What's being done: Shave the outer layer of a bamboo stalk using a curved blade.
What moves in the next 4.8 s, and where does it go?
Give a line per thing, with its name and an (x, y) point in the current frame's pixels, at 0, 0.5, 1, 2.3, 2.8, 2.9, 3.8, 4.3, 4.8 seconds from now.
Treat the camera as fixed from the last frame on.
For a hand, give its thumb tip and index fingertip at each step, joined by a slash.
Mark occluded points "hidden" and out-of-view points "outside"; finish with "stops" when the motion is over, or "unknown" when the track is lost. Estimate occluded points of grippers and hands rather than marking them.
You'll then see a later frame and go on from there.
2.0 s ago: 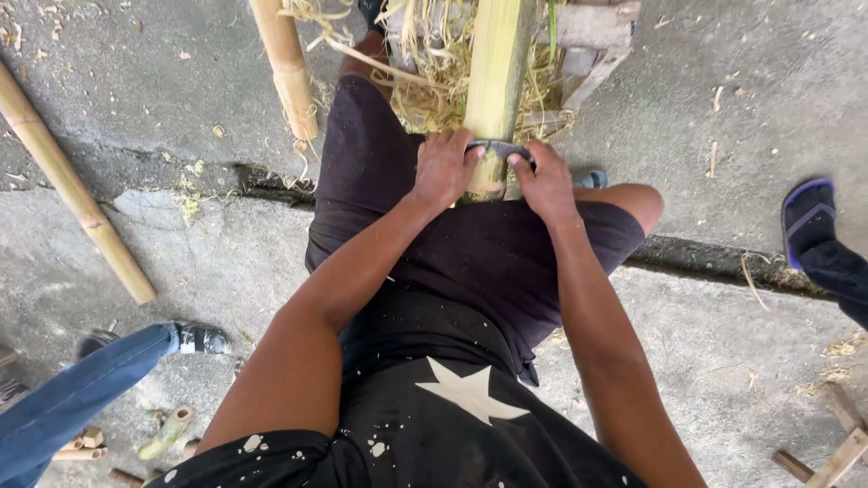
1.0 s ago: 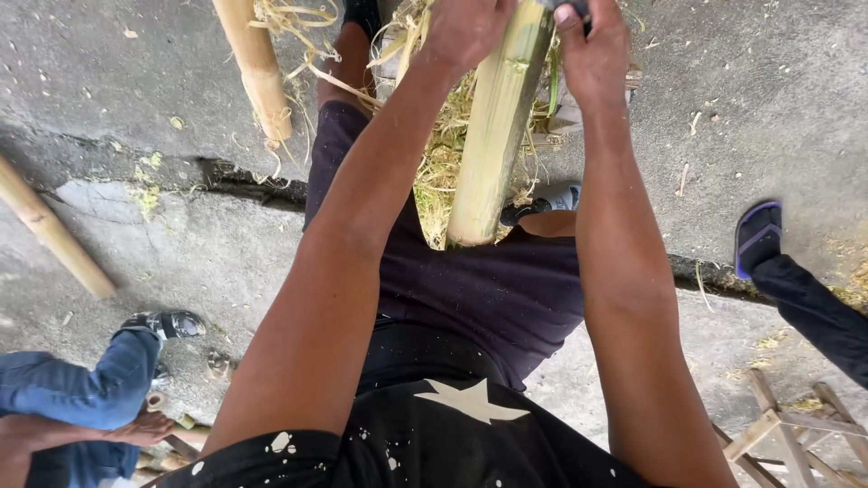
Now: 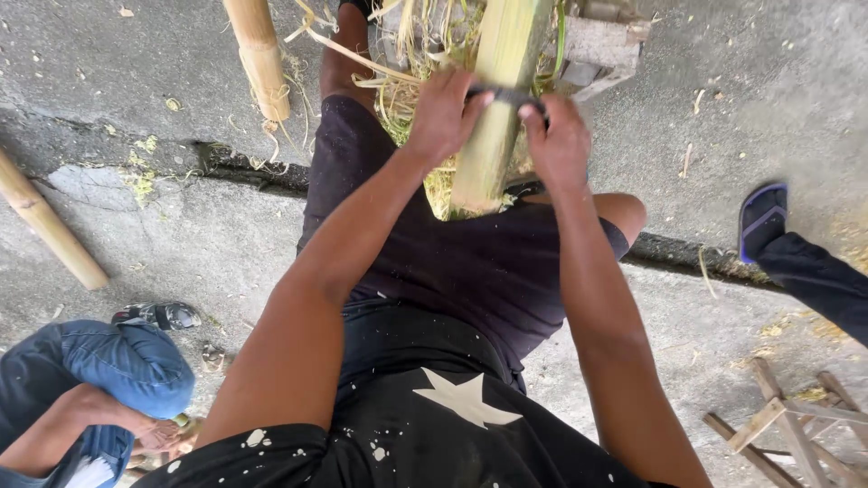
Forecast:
curved metal blade: (509, 95) (531, 61) (556, 23) (565, 31) (500, 174) (508, 150) (594, 31) (515, 132) (501, 104)

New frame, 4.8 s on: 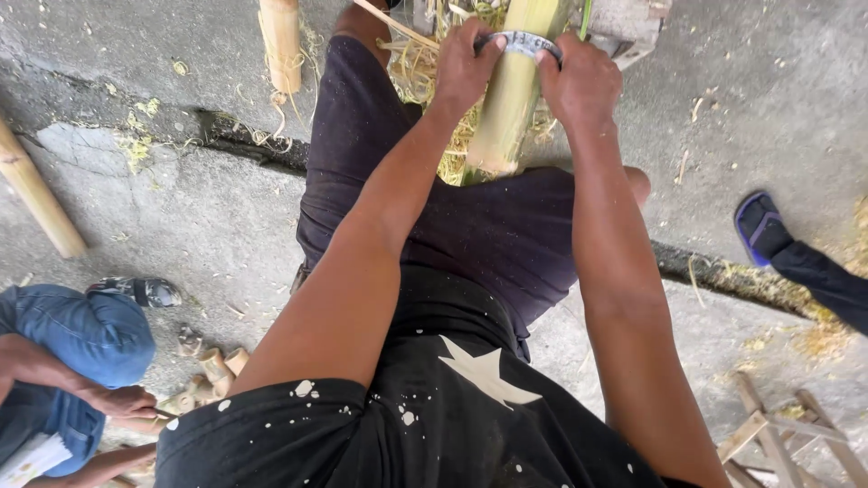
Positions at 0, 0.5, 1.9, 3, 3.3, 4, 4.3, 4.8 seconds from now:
curved metal blade: (522, 42) (514, 72) (502, 92) (519, 72) (509, 120) (532, 47) outside outside
left hand: (499, 48)/(485, 49) (495, 68)/(480, 69) (485, 86)/(467, 89) (500, 67)/(479, 66) (489, 115)/(468, 113) (511, 44)/(488, 37) outside outside
right hand: (540, 60)/(557, 65) (530, 83)/(547, 86) (519, 98)/(535, 101) (536, 82)/(550, 89) (527, 125)/(542, 124) (546, 61)/(558, 60) outside outside

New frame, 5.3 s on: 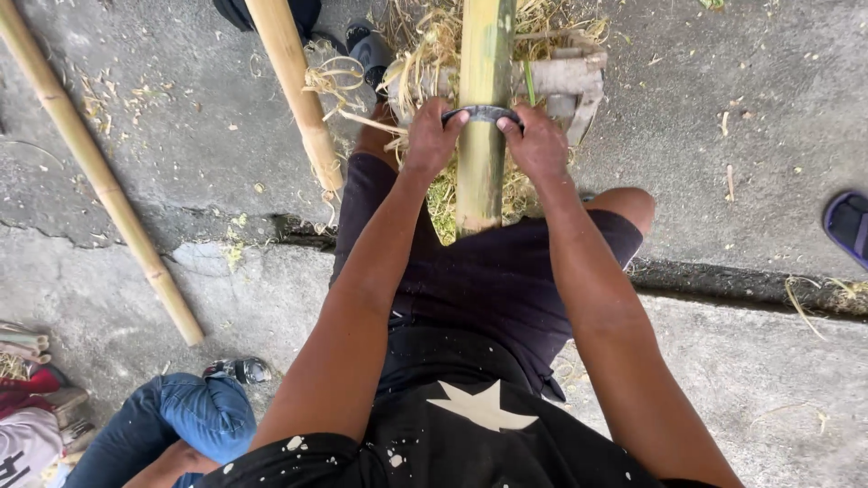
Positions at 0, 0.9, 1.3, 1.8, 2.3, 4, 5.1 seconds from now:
curved metal blade: (484, 113) (661, 104) (594, 67) outside (487, 57) outside outside
partly shaved green bamboo stalk: (484, 92) (487, 57) (495, 101) (511, 110) (503, 155) (551, 179) (551, 179)
left hand: (468, 111)/(448, 116) (519, 145)/(454, 121) (504, 189)/(456, 155) (495, 196)/(449, 160) (482, 240)/(460, 204) unknown
right hand: (499, 118)/(513, 114) (647, 153)/(637, 161) (602, 105)/(599, 121) (553, 22)/(556, 38) (515, 76)/(522, 90) outside outside

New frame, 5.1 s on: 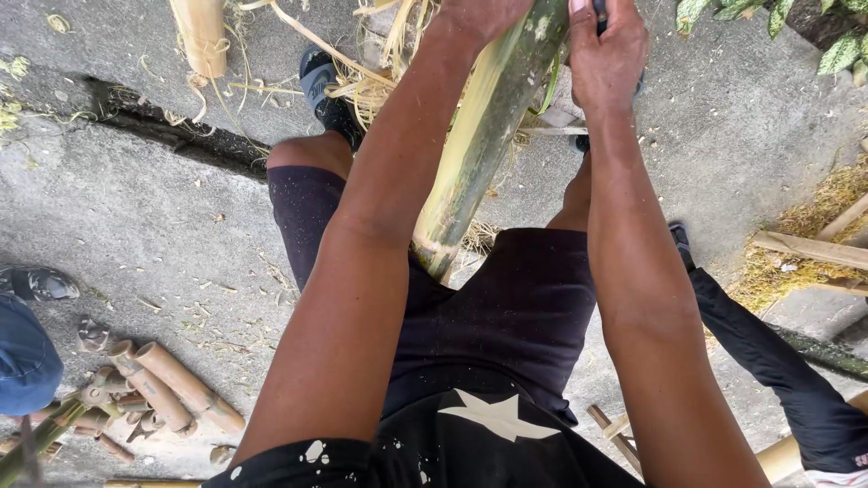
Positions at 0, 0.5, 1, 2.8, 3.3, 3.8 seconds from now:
curved metal blade: (597, 9) (559, 111) (518, 229) hidden hidden (541, 172)
right hand: outside/(580, 6) (551, 119)/(554, 122) (519, 241)/(529, 244) (600, 28)/(600, 49) (586, 66)/(585, 89) (540, 182)/(549, 192)

